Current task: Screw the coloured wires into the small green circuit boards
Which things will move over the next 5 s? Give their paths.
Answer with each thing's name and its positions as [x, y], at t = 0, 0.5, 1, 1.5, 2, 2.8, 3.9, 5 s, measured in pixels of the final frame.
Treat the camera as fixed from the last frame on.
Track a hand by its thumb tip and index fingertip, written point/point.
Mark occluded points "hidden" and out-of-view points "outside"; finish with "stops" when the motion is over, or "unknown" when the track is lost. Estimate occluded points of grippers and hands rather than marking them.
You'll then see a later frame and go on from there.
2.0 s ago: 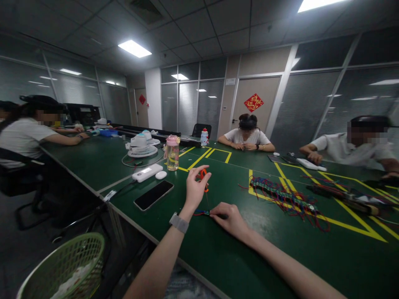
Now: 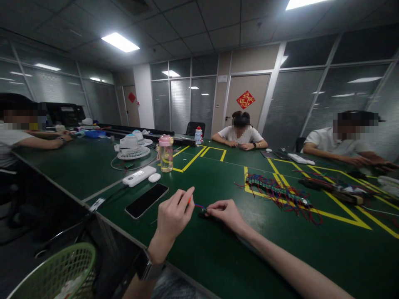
orange and black screwdriver: [186, 203] [189, 210] [194, 217] [195, 217] [195, 217] [196, 219] stops
small green circuit board with wires: [204, 210] [251, 222] [306, 227] [300, 233] [300, 235] [324, 209] [313, 204] [309, 206]
left hand: [189, 198]/[194, 188] [195, 205]/[199, 195] [200, 215]/[205, 208] [201, 216]/[205, 210] [201, 216]/[205, 211] [200, 217]/[205, 212] stops
right hand: [207, 210]/[205, 211] [256, 221]/[252, 221] [307, 228]/[305, 227] [301, 235]/[298, 234] [300, 240]/[298, 237] [321, 204]/[319, 208] [314, 200]/[306, 199] [246, 180]/[242, 178]

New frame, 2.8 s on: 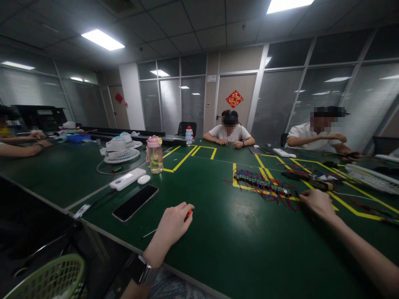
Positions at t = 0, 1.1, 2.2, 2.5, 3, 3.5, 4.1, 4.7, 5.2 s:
orange and black screwdriver: [185, 217] [186, 217] [187, 217] [187, 216] [187, 211] [182, 181] [186, 188] [192, 189] [199, 192]
small green circuit board with wires: [297, 196] [289, 193] [283, 194] stops
small green circuit board with wires: [238, 175] [238, 175] [231, 176] [223, 179] [200, 184] [194, 221] stops
left hand: [190, 214]/[194, 209] [190, 214]/[194, 210] [190, 215]/[195, 211] [190, 215]/[194, 211] [189, 209]/[194, 203] [186, 169]/[188, 172] [189, 179]/[192, 183] [194, 178]/[198, 181] [198, 181]/[204, 177]
right hand: [299, 192]/[298, 196] [294, 189]/[287, 189] [234, 175]/[231, 174] [226, 176]/[224, 178] [208, 188]/[201, 186] [199, 223]/[194, 223] [198, 224]/[196, 220] [199, 224]/[195, 220] [197, 224]/[197, 223]

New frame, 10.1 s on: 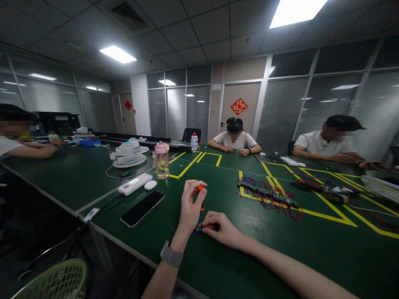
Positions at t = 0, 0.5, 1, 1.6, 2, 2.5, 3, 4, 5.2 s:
left hand: [204, 188]/[206, 186] [199, 186]/[206, 182] [200, 187]/[207, 178] [203, 188]/[203, 187] [207, 191]/[206, 182] [205, 192]/[208, 186] [203, 189]/[205, 184] [198, 186]/[203, 179] [201, 188]/[204, 184]

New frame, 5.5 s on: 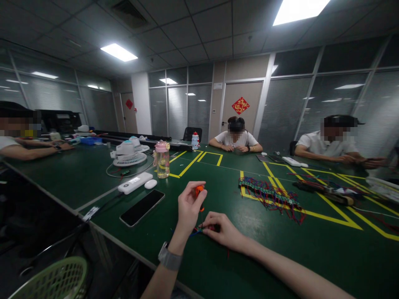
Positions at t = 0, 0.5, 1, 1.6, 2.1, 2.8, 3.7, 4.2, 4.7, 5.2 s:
left hand: [205, 191]/[204, 183] [203, 190]/[203, 186] [198, 188]/[201, 183] [202, 189]/[202, 179] [202, 190]/[201, 184] [201, 189]/[204, 185] [202, 190]/[203, 186] [202, 190]/[202, 186] [197, 188]/[203, 180] [200, 189]/[200, 176]

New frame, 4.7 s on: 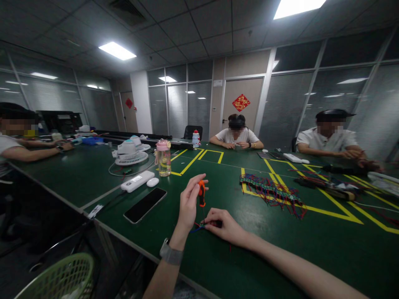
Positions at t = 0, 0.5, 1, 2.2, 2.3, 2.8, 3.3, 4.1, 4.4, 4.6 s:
orange and black screwdriver: [202, 197] [203, 194] [202, 197] [207, 187] [203, 186] stops
small green circuit board with wires: [202, 224] [202, 223] [202, 224] [199, 211] stops
left hand: [199, 184]/[205, 176] [202, 185]/[202, 173] [205, 187]/[205, 179] [210, 178]/[215, 172] [208, 179]/[209, 173] [205, 176]/[206, 171] [201, 173]/[205, 166] [201, 173]/[205, 165] [204, 175]/[206, 168] [204, 175]/[204, 165]
right hand: [206, 226]/[201, 225] [206, 226]/[202, 224] [206, 226]/[202, 225] [202, 214]/[201, 213] stops

